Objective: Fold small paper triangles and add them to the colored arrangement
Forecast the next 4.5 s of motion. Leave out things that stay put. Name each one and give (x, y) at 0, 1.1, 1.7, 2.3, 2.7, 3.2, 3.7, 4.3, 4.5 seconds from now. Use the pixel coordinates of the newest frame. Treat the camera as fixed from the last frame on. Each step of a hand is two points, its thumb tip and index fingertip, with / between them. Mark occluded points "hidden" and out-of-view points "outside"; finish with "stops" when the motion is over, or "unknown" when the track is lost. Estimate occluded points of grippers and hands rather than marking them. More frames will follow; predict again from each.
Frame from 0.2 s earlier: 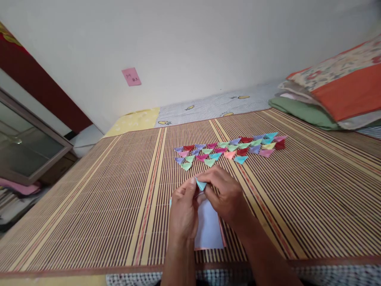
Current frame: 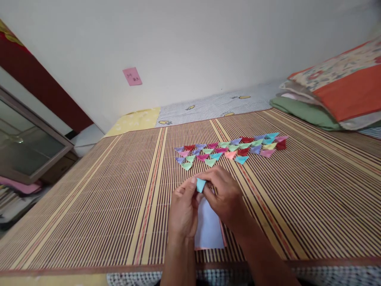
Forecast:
light blue folded paper: (201, 185) (200, 185) (202, 184) (206, 190) (197, 184) (194, 183) (191, 181) stops
left hand: (199, 177)/(203, 174) (199, 178)/(200, 178) (198, 177)/(199, 180) (204, 180)/(206, 183) (192, 177)/(193, 182) (192, 178)/(189, 185) (189, 177)/(186, 179) (190, 177)/(187, 182) (188, 176)/(186, 183)
right hand: (206, 180)/(198, 181) (206, 180)/(202, 183) (207, 177)/(204, 182) (207, 180)/(206, 180) (198, 186)/(202, 193) (199, 188)/(201, 192) (201, 185)/(195, 187) (200, 182)/(202, 193) (196, 184)/(197, 193)

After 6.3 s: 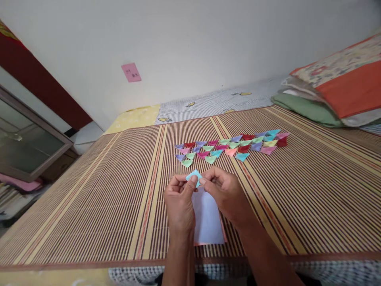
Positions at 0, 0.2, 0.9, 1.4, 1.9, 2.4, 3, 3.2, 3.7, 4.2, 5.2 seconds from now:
light blue folded paper: (195, 176) (194, 177) (191, 180) (191, 173) (201, 182) (205, 178) (207, 183) (205, 183) (204, 179) (205, 185) (195, 175)
left hand: (196, 176)/(191, 179) (194, 176)/(189, 181) (191, 174)/(186, 181) (194, 174)/(192, 181) (207, 183)/(203, 188) (211, 182)/(207, 191) (206, 178)/(207, 192) (208, 180)/(207, 191) (212, 182)/(211, 194) (203, 181)/(202, 177) (193, 178)/(192, 172)
right hand: (200, 179)/(205, 184) (198, 180)/(200, 181) (195, 179)/(197, 190) (195, 177)/(197, 189) (204, 174)/(204, 182) (206, 169)/(206, 178) (206, 171)/(206, 180) (203, 171)/(205, 180) (204, 169)/(206, 179) (203, 172)/(205, 177) (201, 179)/(198, 177)

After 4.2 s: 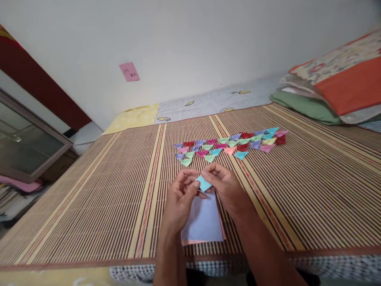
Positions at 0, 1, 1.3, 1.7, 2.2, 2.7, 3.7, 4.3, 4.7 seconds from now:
light blue folded paper: (204, 184) (193, 174) (194, 174) (195, 176) (194, 176) (195, 174) (196, 174) (197, 177) (198, 177)
left hand: (201, 179)/(200, 176) (191, 176)/(191, 171) (193, 175)/(193, 176) (194, 175)/(194, 178) (195, 176)/(193, 179) (195, 175)/(192, 175) (195, 174)/(190, 173) (198, 175)/(195, 178) (198, 177)/(196, 183)
right hand: (201, 171)/(204, 175) (200, 178)/(196, 175) (200, 175)/(197, 179) (199, 174)/(199, 180) (198, 176)/(199, 180) (197, 176)/(200, 180) (197, 175)/(199, 178) (199, 178)/(204, 183) (201, 176)/(205, 183)

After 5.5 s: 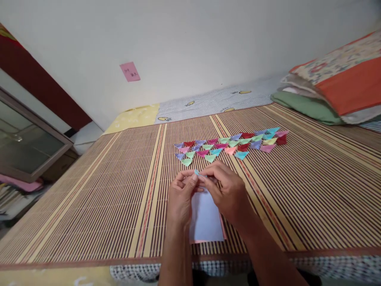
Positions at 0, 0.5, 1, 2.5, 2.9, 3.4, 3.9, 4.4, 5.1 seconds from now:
left hand: (200, 175)/(195, 173) (195, 174)/(194, 171) (194, 174)/(194, 171) (202, 178)/(197, 173) (199, 176)/(199, 180) stops
right hand: (203, 174)/(201, 180) (200, 176)/(192, 177) (200, 178)/(197, 182) (201, 176)/(199, 179) (202, 173)/(200, 177) (200, 176)/(201, 181) (200, 174)/(201, 181) (203, 176)/(203, 184) (204, 175)/(204, 183)

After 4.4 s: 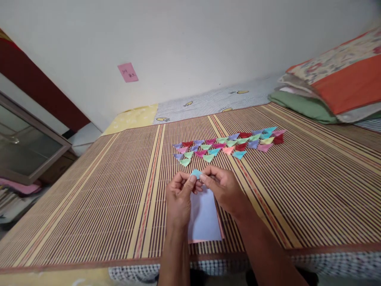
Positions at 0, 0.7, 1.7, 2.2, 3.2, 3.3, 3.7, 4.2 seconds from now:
light blue folded paper: (196, 174) (197, 174) (197, 179) (199, 183) (201, 179) (200, 179) stops
left hand: (196, 175)/(196, 182) (199, 174)/(197, 182) (195, 177)/(194, 176) (200, 177)/(201, 185) (200, 176)/(200, 179) (201, 176)/(198, 176) (200, 177)/(202, 179) (200, 178)/(204, 178)
right hand: (200, 176)/(201, 184) (201, 175)/(201, 184) (203, 177)/(200, 183) (203, 176)/(201, 178) (210, 171)/(210, 176) (210, 170)/(210, 175) (207, 173)/(206, 175) (210, 175)/(203, 174)

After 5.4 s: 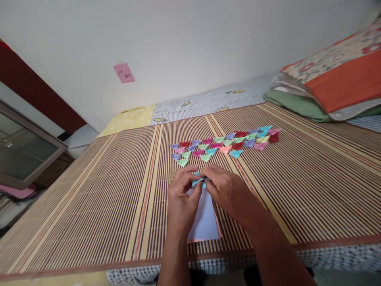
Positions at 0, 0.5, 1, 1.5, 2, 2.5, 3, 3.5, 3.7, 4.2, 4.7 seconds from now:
light blue folded paper: (199, 180) (194, 175) (197, 174) (205, 191) (213, 193) (205, 189) (200, 183) (198, 180) (200, 182) (198, 179) (203, 178)
left hand: (200, 181)/(205, 181) (194, 177)/(195, 176) (198, 176)/(197, 175) (204, 186)/(204, 173) (212, 190)/(213, 190) (205, 184)/(206, 187) (200, 181)/(204, 185) (198, 178)/(199, 184) (198, 179)/(199, 185) (194, 180)/(200, 181) (197, 180)/(203, 180)
right hand: (209, 180)/(201, 181) (203, 175)/(195, 175) (203, 174)/(206, 181) (207, 183)/(211, 190) (209, 181)/(209, 186) (205, 180)/(203, 184) (205, 176)/(205, 185) (204, 176)/(201, 180) (207, 177)/(199, 182) (208, 178)/(207, 183) (209, 178)/(203, 180)

